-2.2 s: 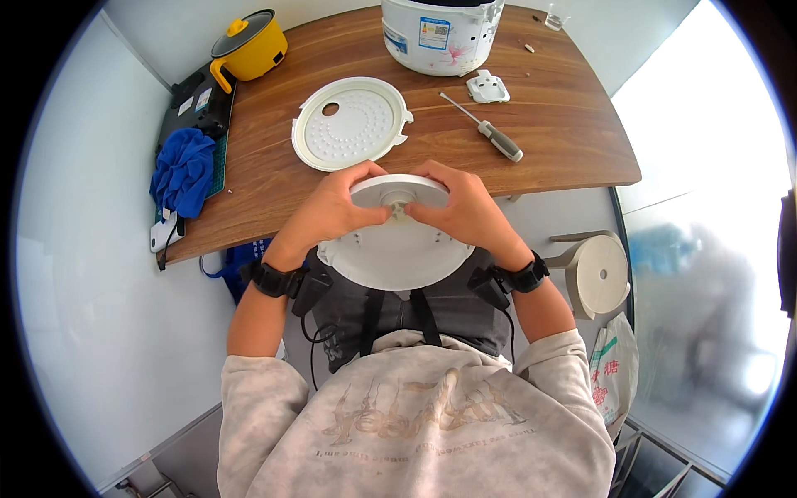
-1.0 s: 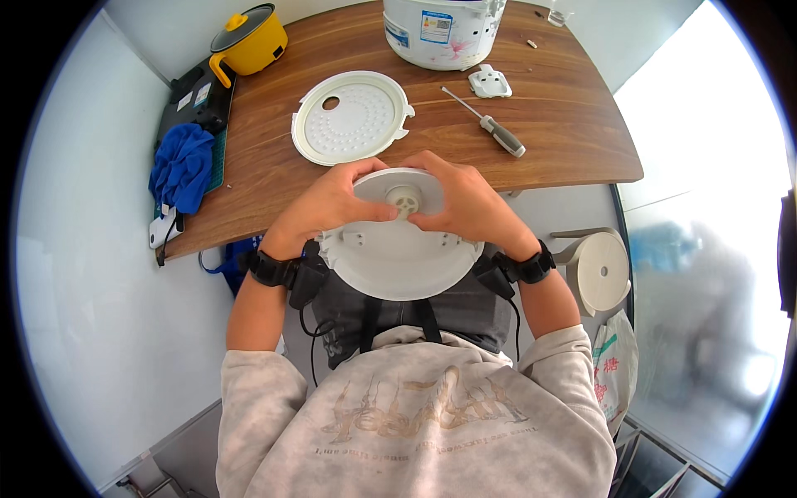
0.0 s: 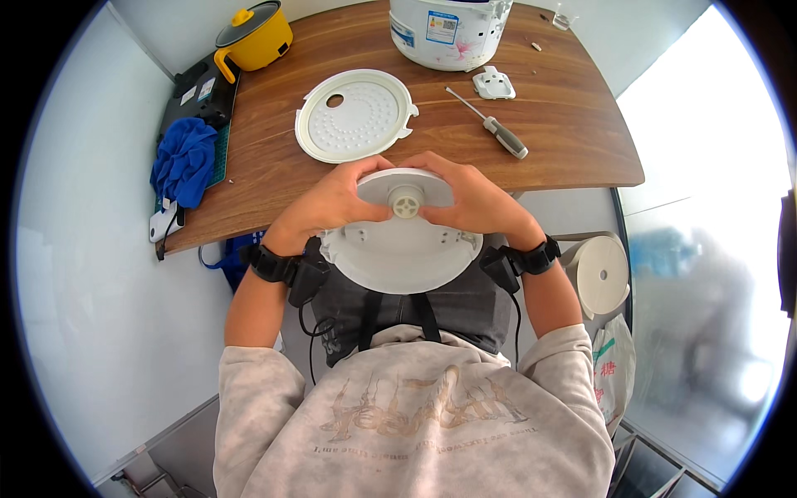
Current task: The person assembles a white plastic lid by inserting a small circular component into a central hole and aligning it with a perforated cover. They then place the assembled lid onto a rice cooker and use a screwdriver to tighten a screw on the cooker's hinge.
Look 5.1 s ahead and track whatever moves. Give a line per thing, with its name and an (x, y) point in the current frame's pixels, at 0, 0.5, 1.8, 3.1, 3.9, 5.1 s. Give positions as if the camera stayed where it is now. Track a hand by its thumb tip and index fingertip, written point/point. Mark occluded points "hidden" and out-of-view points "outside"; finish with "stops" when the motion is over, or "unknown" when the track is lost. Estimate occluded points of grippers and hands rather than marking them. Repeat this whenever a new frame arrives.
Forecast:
white plastic rice cooker lid: (403, 235) (403, 234) (401, 238) (400, 240) (401, 247) (320, 245)
left hand: (395, 220)/(401, 180) (394, 209)/(401, 181) (391, 199)/(394, 187) (389, 221)/(397, 188) (389, 223)/(395, 194) (248, 225)/(272, 216)
right hand: (421, 216)/(405, 169) (422, 206)/(407, 168) (420, 209)/(403, 170) (419, 221)/(403, 177) (419, 225)/(399, 180) (423, 146)/(428, 126)

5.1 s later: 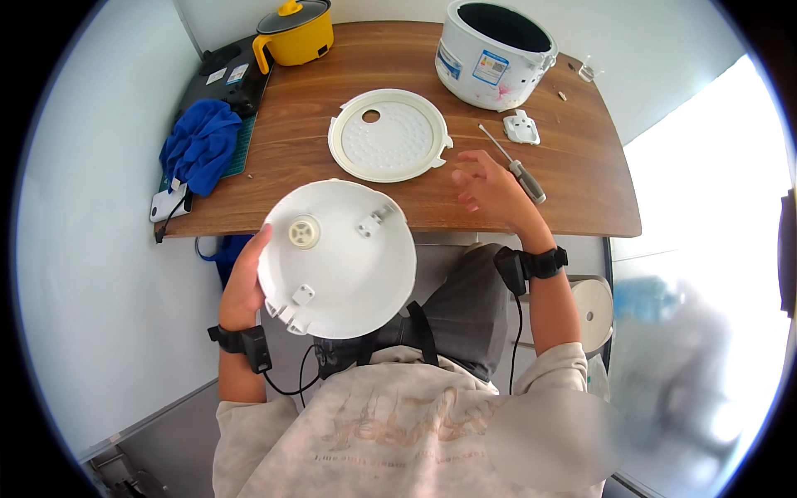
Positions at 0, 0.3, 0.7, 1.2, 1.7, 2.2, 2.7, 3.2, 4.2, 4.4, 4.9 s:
white plastic rice cooker lid: (337, 258) (314, 254) (305, 249) (310, 249) (364, 242) (361, 251) (394, 216) (378, 243) (399, 219) (400, 219) (404, 209)
round perforated inner cover: (389, 134) (389, 134) (388, 133) (445, 130) (442, 176) (427, 201) (462, 157) (424, 186) (412, 198) stops
left hand: (268, 225)/(291, 220) (240, 237)/(266, 228) (229, 239)/(258, 226) (237, 232)/(266, 222) (302, 190)/(336, 190) (323, 186)/(354, 188) (329, 178)/(364, 177) (342, 177)/(374, 171) (350, 178)/(371, 180) (347, 174)/(371, 178) (335, 169)/(366, 167)
right hand: (454, 179)/(459, 159) (459, 171)/(442, 143) (450, 158)/(436, 150) (528, 112)/(526, 108) (524, 142)/(510, 143) (494, 154)/(481, 161) (502, 180)/(510, 180) (409, 255)/(414, 249) (494, 220)/(493, 197) (485, 219)/(491, 207) (471, 202)/(481, 198)

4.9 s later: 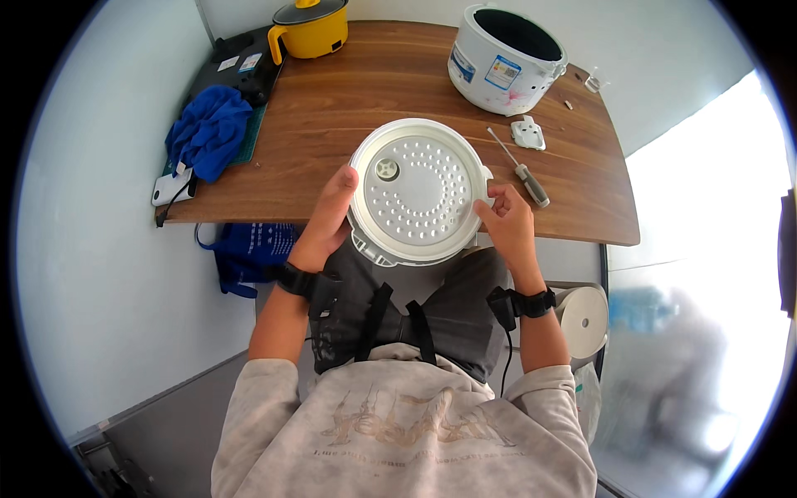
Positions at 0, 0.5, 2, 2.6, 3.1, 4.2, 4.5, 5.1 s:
round perforated inner cover: (418, 190) (424, 195) (425, 202) (431, 190) (437, 180) (430, 195) (425, 200) (425, 201)
right hand: (476, 202)/(486, 199) (496, 196)/(491, 200) (475, 151)/(471, 150) (492, 147)/(487, 154) (513, 194)/(504, 199) (487, 144)/(480, 149) (480, 151)/(474, 154) (466, 155)/(466, 126)

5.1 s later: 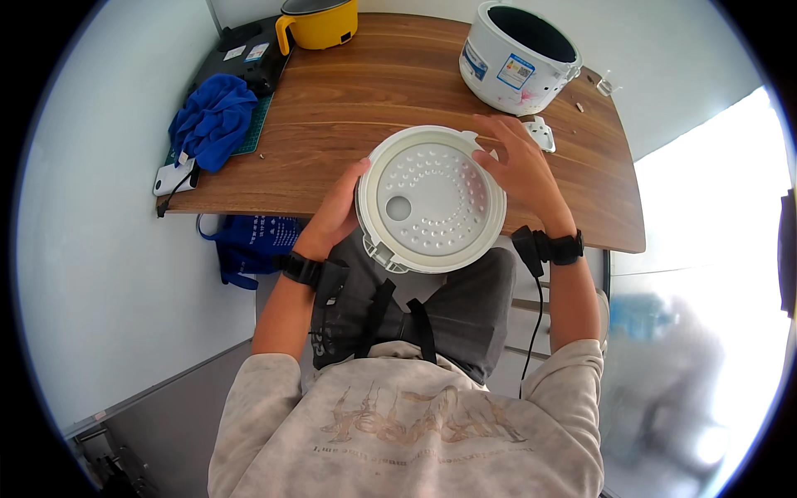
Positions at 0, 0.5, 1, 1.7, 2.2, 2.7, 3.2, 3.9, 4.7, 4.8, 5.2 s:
white plastic rice cooker lid: (423, 207) (426, 206) (422, 210) (418, 211) (405, 216) (435, 204) (398, 209) (401, 214) (432, 199) stops
round perforated inner cover: (432, 199) (434, 202) (435, 203) (487, 165) (475, 179) (449, 202) (475, 188) (457, 189) (443, 194) stops
right hand: (476, 154)/(477, 124) (435, 141)/(417, 127) (453, 136)/(443, 122) (536, 134)/(534, 130) (534, 171)/(535, 167) (513, 204)/(518, 198) (554, 186)/(558, 182) (435, 244)/(415, 225) (412, 245)/(394, 226) (407, 245)/(394, 224) (404, 253)/(398, 224)

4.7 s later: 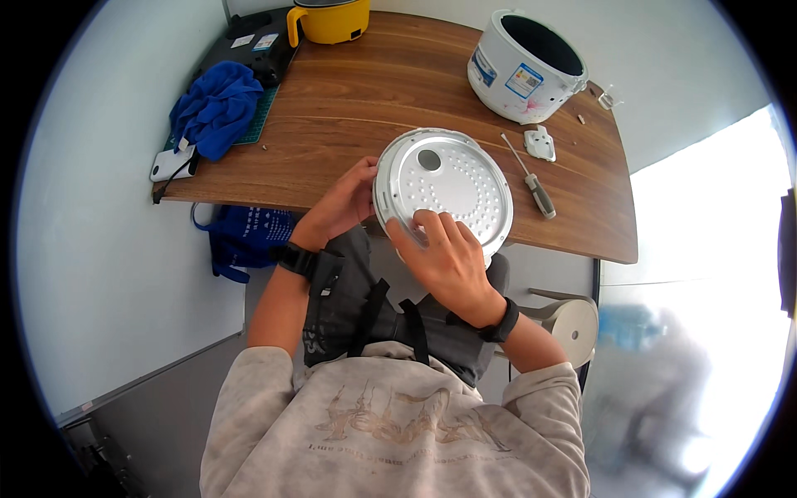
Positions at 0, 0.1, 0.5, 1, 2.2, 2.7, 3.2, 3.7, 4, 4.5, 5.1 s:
white plastic rice cooker lid: (433, 200) (434, 201) (433, 201) (432, 207) (430, 211) (436, 201) (438, 188) (436, 185) (434, 185) (438, 187) (446, 197)
round perforated inner cover: (446, 195) (445, 196) (443, 196) (440, 196) (436, 201) (443, 190) (447, 178) (446, 163) (443, 172) (442, 187) (447, 192)
left hand: (372, 162)/(390, 165) (372, 162)/(390, 164) (371, 163)/(391, 163) (370, 158)/(393, 158) (368, 159)/(390, 159) (375, 151)/(381, 150) (367, 135)/(384, 133) (374, 105)/(390, 110) (367, 112)/(386, 122) (369, 132)/(375, 147) (382, 145)/(384, 145)
right hand: (412, 245)/(396, 224) (408, 244)/(396, 222) (404, 252)/(401, 222) (495, 195)/(512, 171) (472, 243)/(482, 218) (503, 186)/(508, 175) (512, 177)/(515, 161) (504, 174)/(517, 160) (498, 179)/(515, 166) (489, 184)/(507, 165) (503, 181)/(507, 164)

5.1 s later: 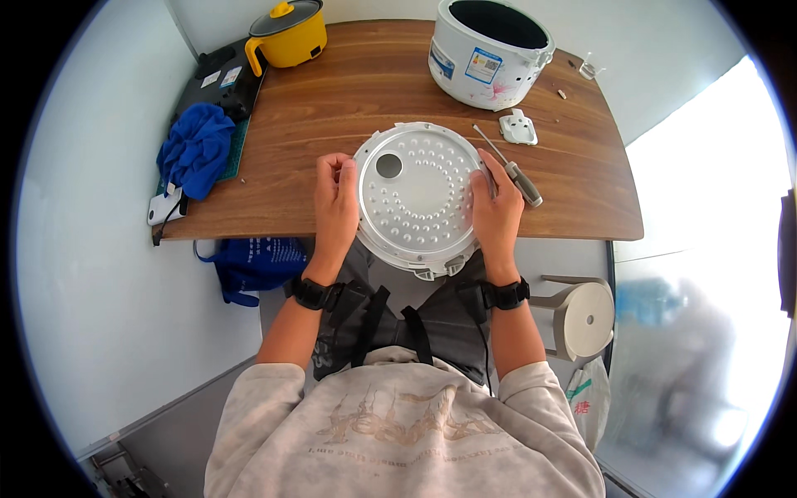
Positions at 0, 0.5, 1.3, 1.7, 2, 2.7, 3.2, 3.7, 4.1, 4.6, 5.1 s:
white plastic rice cooker lid: (420, 202) (416, 208) (411, 205) (411, 200) (413, 208) (423, 208) (410, 209) (413, 215) (414, 218) stops
round perforated inner cover: (420, 197) (417, 210) (411, 217) (428, 226) (521, 199) (428, 213) (424, 219) stops
left hand: (345, 162)/(351, 161) (349, 180)/(366, 171) (340, 189)/(355, 171) (340, 184)/(359, 171) (342, 192)/(361, 176) (352, 204)/(367, 189) (340, 185)/(369, 179) (340, 185)/(370, 182) (351, 187)/(371, 181) stops
right hand: (478, 175)/(481, 157) (481, 196)/(486, 174) (472, 198)/(485, 188) (496, 207)/(513, 199) (525, 266)/(552, 250) (410, 286)/(383, 265) (453, 298)/(436, 279) (447, 295)/(429, 277) (449, 305)/(426, 287) (454, 294)/(437, 279) (480, 224)/(493, 204)

